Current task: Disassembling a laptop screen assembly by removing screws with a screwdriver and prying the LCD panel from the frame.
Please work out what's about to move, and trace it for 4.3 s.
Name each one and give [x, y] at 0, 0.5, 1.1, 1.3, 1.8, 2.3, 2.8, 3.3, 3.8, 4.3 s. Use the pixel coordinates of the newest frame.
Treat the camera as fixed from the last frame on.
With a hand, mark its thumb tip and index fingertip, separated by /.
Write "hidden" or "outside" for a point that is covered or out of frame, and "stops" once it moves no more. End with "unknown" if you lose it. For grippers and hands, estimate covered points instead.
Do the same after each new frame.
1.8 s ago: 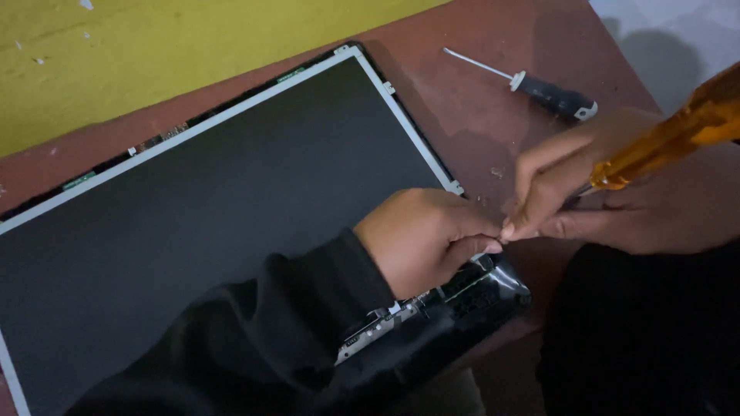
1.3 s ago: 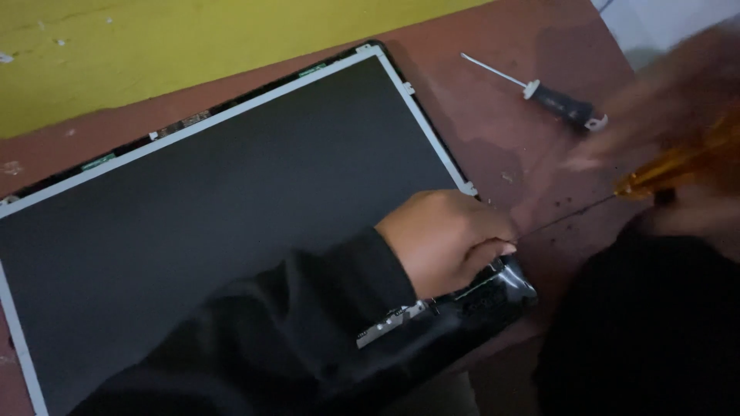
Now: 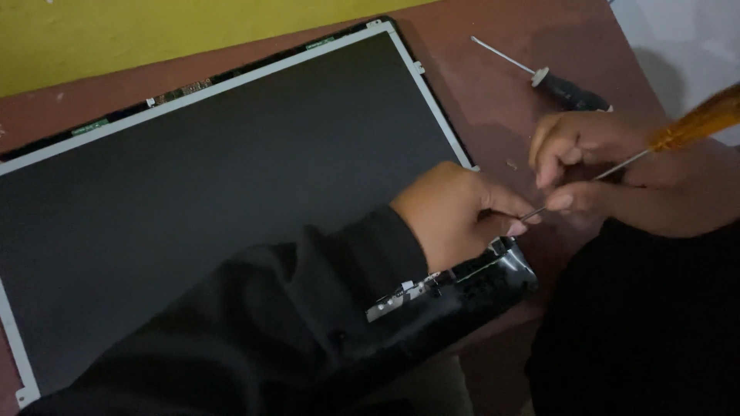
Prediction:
orange-handled screwdriver: [671, 139] [648, 166] [656, 146] [657, 143] [661, 142] [667, 132] [676, 134] [667, 137] [667, 153] [664, 161]
left hand: [517, 228]/[540, 224] [526, 242]/[521, 239] [493, 218]/[508, 217] [489, 231]/[513, 229] [518, 242]/[520, 237] [530, 232]/[504, 236] [528, 232]/[523, 243] [528, 236]/[516, 252] stops
right hand: [553, 197]/[541, 193] [550, 222]/[515, 192] [566, 206]/[547, 207] [564, 203]/[546, 206] [561, 205]/[543, 209] [559, 205]/[536, 188] [575, 193]/[553, 180] [574, 198]/[542, 191] [610, 207]/[557, 196] [568, 206]/[535, 183]

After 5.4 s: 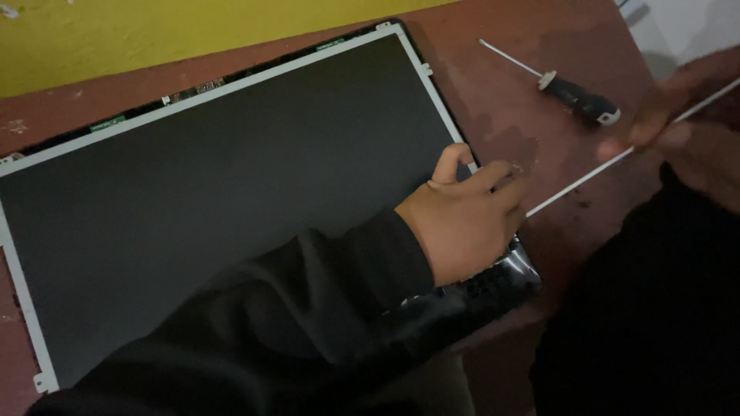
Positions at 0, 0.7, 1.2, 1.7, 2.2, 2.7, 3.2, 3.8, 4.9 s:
orange-handled screwdriver: [659, 129] outside outside [363, 224] [351, 218] outside outside [366, 229] [598, 322]
silver-edged LCD panel: [240, 187] [240, 187] [240, 187] [240, 187] [258, 207] [74, 111] [87, 150] [252, 207] [263, 210]
left hand: [505, 210]/[502, 218] [495, 214]/[492, 213] outside outside outside outside outside outside outside
right hand: [661, 125]/[645, 102] [619, 27]/[620, 2] [621, 6]/[612, 51] [398, 269]/[418, 247] [400, 248]/[356, 186] [356, 35]/[415, 27] [350, 104]/[410, 94] [381, 265]/[403, 249] [562, 352]/[543, 352]

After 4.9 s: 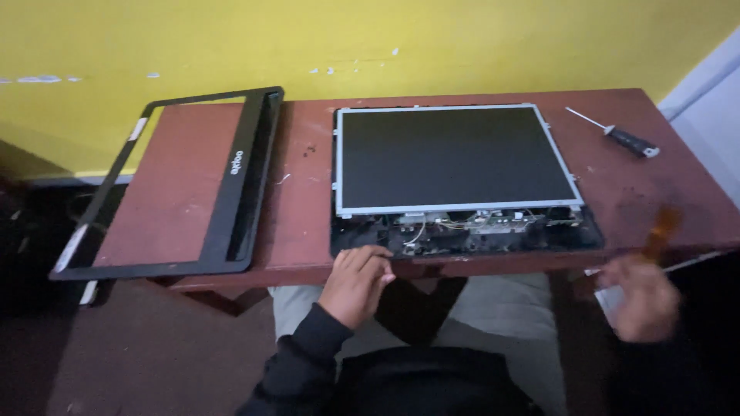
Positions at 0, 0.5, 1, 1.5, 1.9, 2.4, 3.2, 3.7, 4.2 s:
orange-handled screwdriver: [657, 240] [681, 291] [545, 287] [504, 255] [505, 230] [510, 231] [498, 207] [485, 197] [485, 193]
left hand: [391, 273]/[387, 273] [369, 309]/[367, 310] [356, 321]/[340, 314] [359, 258]/[351, 248] [371, 221]/[362, 210] [381, 213]/[372, 200] [358, 213]/[353, 198] [349, 213]/[345, 196] [346, 211]/[342, 194]
right hand: [633, 265]/[620, 271] [663, 329]/[660, 296] [555, 288]/[543, 277] [520, 257]/[498, 243] [526, 231]/[503, 216] [537, 228]/[514, 219] [515, 199]/[505, 195] [501, 191]/[492, 190] [497, 186]/[491, 187]

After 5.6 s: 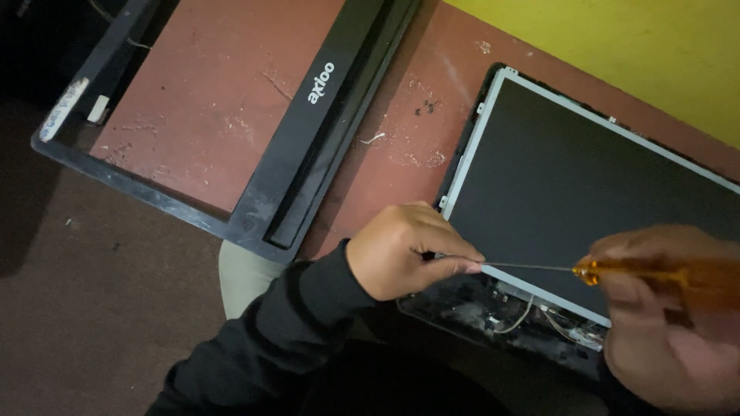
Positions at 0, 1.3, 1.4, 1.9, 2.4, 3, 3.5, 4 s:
orange-handled screwdriver: [613, 273] [597, 258] [598, 258] [575, 246] [570, 234] [548, 232] [529, 232] [556, 240]
left hand: [478, 270]/[484, 261] [472, 264]/[476, 255] [471, 264]/[476, 256] [463, 262]/[472, 254] [469, 259]/[473, 253] [463, 260]/[475, 259] [473, 257]/[480, 256] [483, 263]/[486, 266]
right hand: [622, 278]/[638, 266] [598, 246]/[631, 236] [602, 254]/[650, 238] [518, 266]/[526, 238] [473, 248]/[483, 244] [481, 270]/[481, 231] [473, 258]/[473, 258] [601, 301]/[606, 232]

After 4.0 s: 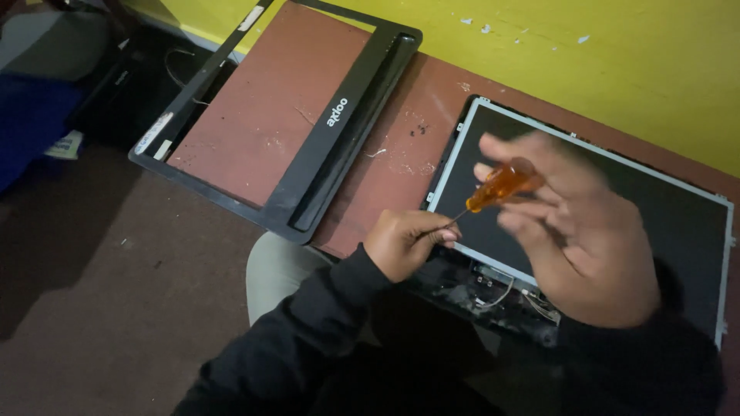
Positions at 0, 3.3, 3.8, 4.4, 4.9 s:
orange-handled screwdriver: [491, 192] hidden hidden outside outside
left hand: [453, 231]/[458, 237] [575, 203]/[570, 213] [574, 194]/[588, 200] [733, 154]/[720, 156] outside

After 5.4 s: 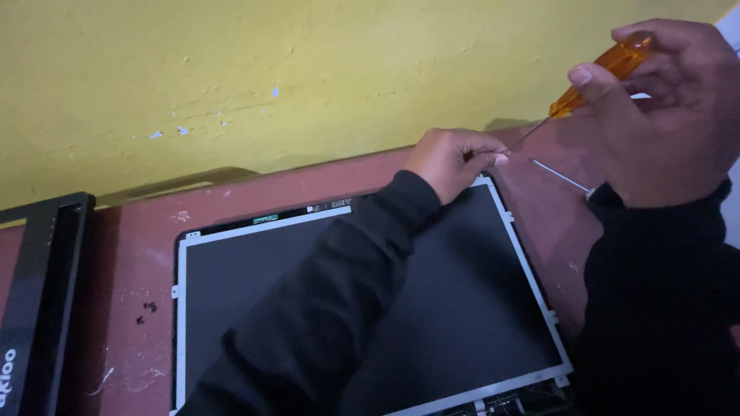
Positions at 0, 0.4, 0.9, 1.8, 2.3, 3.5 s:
orange-handled screwdriver: [575, 95] [569, 97] [568, 98] [548, 79] [556, 82] [557, 83]
left hand: [505, 159]/[509, 151] [504, 160]/[508, 154] [503, 160]/[509, 155] [489, 158]/[506, 152] [494, 163]/[506, 157] [491, 152]/[498, 170]
right hand: [579, 61]/[624, 32] [577, 61]/[618, 34] [577, 62]/[618, 34] [514, 123]/[511, 108] [498, 134]/[492, 124] [530, 103]/[561, 25]

